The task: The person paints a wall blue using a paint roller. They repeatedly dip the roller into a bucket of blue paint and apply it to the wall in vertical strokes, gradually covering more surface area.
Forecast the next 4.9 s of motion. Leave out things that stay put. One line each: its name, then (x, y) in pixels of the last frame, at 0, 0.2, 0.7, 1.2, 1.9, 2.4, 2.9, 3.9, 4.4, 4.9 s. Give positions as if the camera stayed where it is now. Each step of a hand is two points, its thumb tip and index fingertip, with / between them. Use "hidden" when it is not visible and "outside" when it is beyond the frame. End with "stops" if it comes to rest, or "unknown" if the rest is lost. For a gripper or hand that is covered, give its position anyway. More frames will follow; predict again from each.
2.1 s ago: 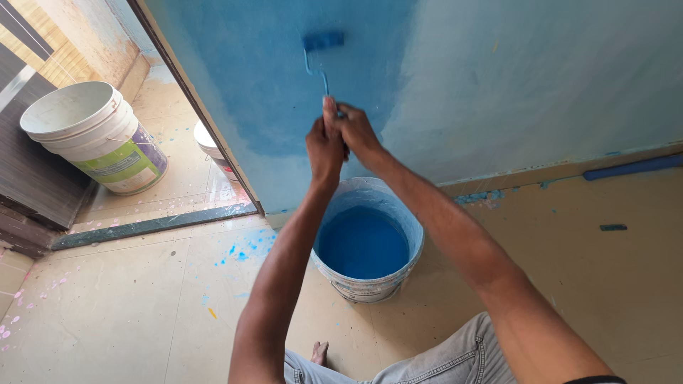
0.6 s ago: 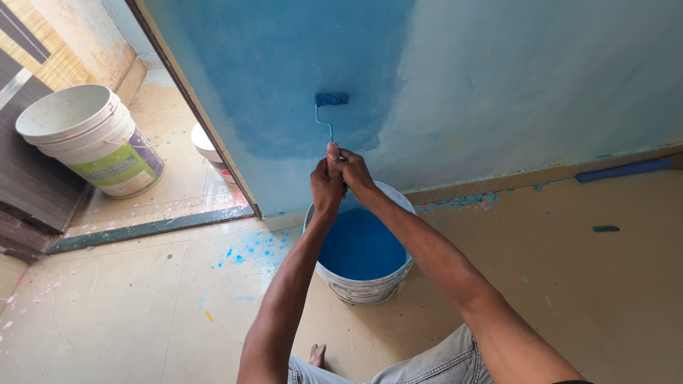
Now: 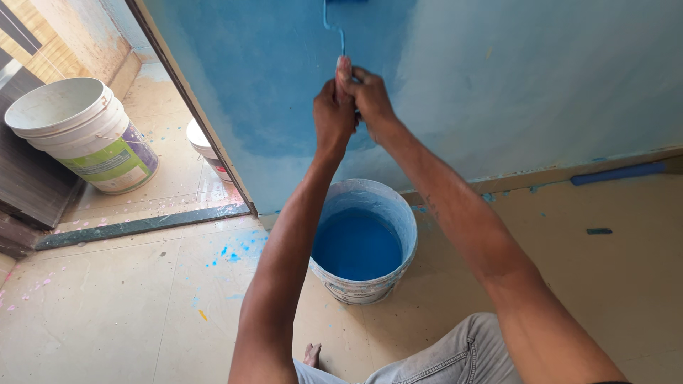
small blue paint roller: (339, 30) (343, 58) (337, 92) (282, 17) (314, 64) (272, 39) (353, 109) (340, 117) (284, 67) (287, 118)
left hand: (347, 81)/(351, 91) (342, 125)/(346, 136) (349, 149)/(357, 156) (334, 91)/(339, 93) (358, 129)/(360, 122) (324, 110)/(327, 105) (388, 159)/(388, 156) (367, 168)/(371, 164) (319, 135)/(325, 134) (294, 179)/(296, 179)
right hand: (342, 69)/(338, 86) (337, 120)/(333, 127) (340, 141)/(343, 160) (312, 77)/(323, 96) (341, 114)/(350, 130) (305, 104)/(308, 101) (371, 159)/(373, 153) (358, 167)/(359, 163) (306, 125)/(310, 131) (284, 168)/(281, 176)

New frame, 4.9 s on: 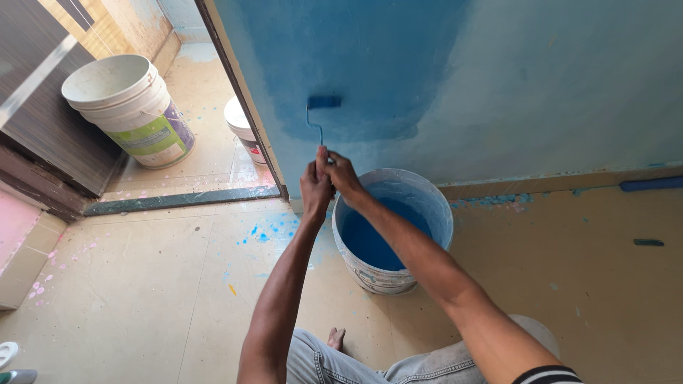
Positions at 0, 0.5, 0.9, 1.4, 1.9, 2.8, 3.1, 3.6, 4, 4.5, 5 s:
small blue paint roller: (324, 102) (350, 74) (357, 63) (327, 105) (313, 29) (307, 11) (312, 78) (310, 58) (304, 15) (314, 106) (303, 11)
left hand: (327, 165)/(328, 165) (325, 130)/(322, 132) (335, 123)/(333, 132) (330, 167)/(330, 165) (316, 115)/(317, 113) (313, 104)/(313, 100) (316, 150)/(318, 150) (315, 136)/(316, 134) (312, 105)/(313, 105) (319, 169)/(319, 167) (312, 66)/(312, 63)
right hand: (319, 154)/(314, 161) (328, 122)/(317, 122) (339, 120)/(328, 118) (321, 153)/(320, 167) (305, 95)/(306, 115) (304, 82)/(304, 104) (308, 134)/(308, 152) (305, 120)/(307, 138) (300, 85)/(301, 107) (309, 155)/(309, 170) (301, 43)/(300, 66)

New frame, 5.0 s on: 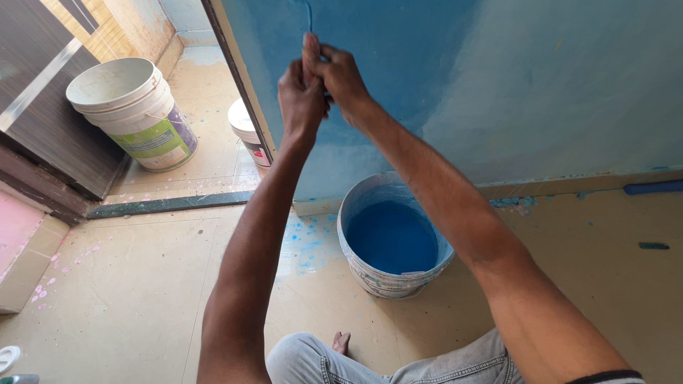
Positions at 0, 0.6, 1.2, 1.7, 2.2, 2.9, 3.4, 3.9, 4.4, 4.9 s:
small blue paint roller: (309, 15) (318, 90) (324, 11) (314, 50) (333, 8) (354, 74) (347, 8) (382, 44) outside (401, 5)
left hand: (318, 70)/(317, 67) (319, 161)/(319, 158) (318, 55)/(314, 63) (304, 125)/(299, 130) (328, 53)/(324, 58) (361, 142)/(365, 146) (359, 52)/(366, 61) (400, 120)/(405, 123) (392, 69)/(393, 92) (395, 80)/(395, 101)
right hand: (307, 46)/(306, 70) (309, 144)/(308, 160) (317, 42)/(306, 52) (299, 110)/(289, 123) (323, 36)/(312, 51) (355, 132)/(354, 144) (348, 38)/(350, 57) (389, 105)/(392, 124) (382, 71)/(377, 72) (387, 78)/(382, 89)

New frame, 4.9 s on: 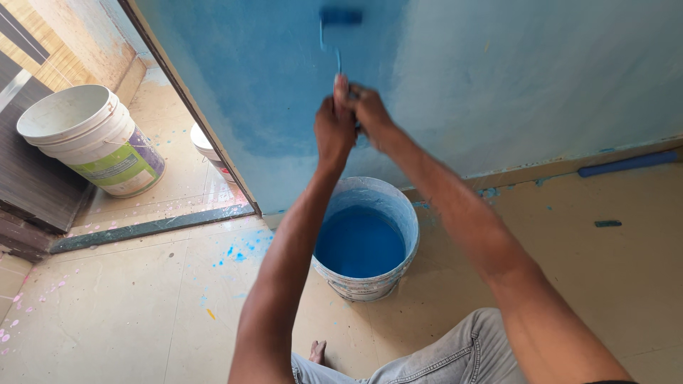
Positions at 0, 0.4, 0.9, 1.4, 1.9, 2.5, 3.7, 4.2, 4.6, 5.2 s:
small blue paint roller: (341, 17) (341, 90) (347, 10) (358, 121) (299, 104) (378, 109) (339, 127) (296, 141) (355, 135) (295, 148)
left hand: (344, 89)/(349, 109) (345, 147)/(349, 158) (357, 64)/(357, 67) (367, 166)/(377, 177) (342, 151)/(351, 139) (409, 142)/(422, 134) (376, 161)/(390, 151) (335, 171)/(350, 156) (384, 170)/(394, 160) (329, 176)/(342, 162)
right hand: (338, 88)/(335, 98) (340, 144)/(336, 152) (348, 38)/(346, 66) (361, 165)/(361, 172) (334, 151)/(341, 152) (407, 151)/(416, 155) (371, 166)/(380, 168) (332, 177)/(342, 179) (378, 173)/(386, 182) (327, 180)/(337, 187)

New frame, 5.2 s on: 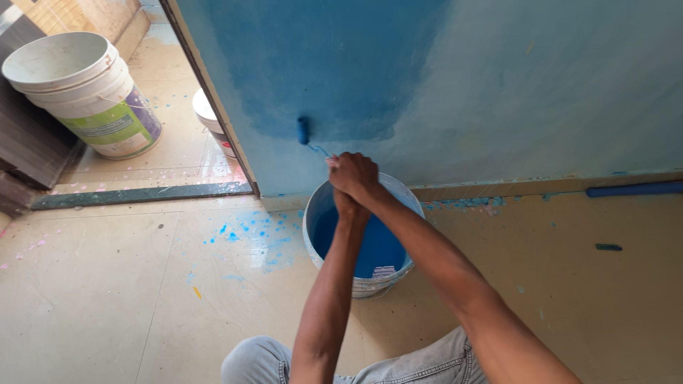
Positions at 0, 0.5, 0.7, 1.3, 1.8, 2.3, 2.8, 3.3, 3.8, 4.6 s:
small blue paint roller: (303, 130) (365, 128) (313, 128) (348, 125) (321, 115) (321, 108) (343, 108) (304, 101) (363, 95) (354, 124)
left hand: (336, 164)/(350, 152) (393, 168)/(407, 157) (342, 168)/(355, 155) (382, 161)/(394, 151) (348, 159)/(364, 147) (357, 149)/(374, 139) (374, 151)/(388, 140) (340, 141)/(358, 131) (380, 152)/(388, 148) (352, 168)/(353, 181)
right hand: (332, 168)/(341, 177) (385, 168)/(393, 174) (336, 173)/(345, 174) (376, 166)/(382, 174) (344, 161)/(352, 170) (351, 151)/(362, 158) (365, 154)/(374, 163) (335, 146)/(345, 150) (373, 146)/(371, 152) (348, 163)/(343, 177)

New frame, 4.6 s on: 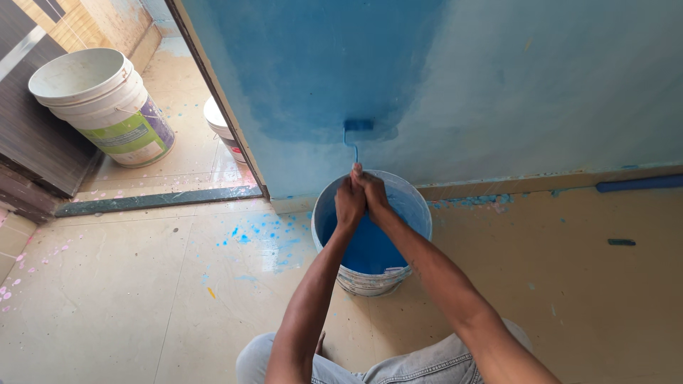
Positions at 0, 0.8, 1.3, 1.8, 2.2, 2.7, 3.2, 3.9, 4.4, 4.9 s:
small blue paint roller: (359, 126) (370, 114) (333, 124) (324, 118) (349, 127) (296, 128) (333, 129) (271, 101) (278, 102) (281, 70)
left hand: (358, 169)/(359, 182) (367, 162)/(366, 172) (348, 174)/(363, 169) (353, 166)/(366, 156) (372, 171)/(383, 160) (329, 165)/(346, 151) (354, 169)/(371, 157) (283, 160)/(286, 159) (281, 161)/(287, 172) (283, 142)/(286, 151)
right hand: (354, 164)/(349, 178) (364, 155)/(356, 163) (342, 170)/(347, 174) (346, 163)/(353, 169) (366, 172)/(374, 177) (326, 167)/(334, 170) (355, 173)/(362, 173) (275, 158)/(274, 168) (276, 158)/(272, 166) (280, 135)/(274, 147)

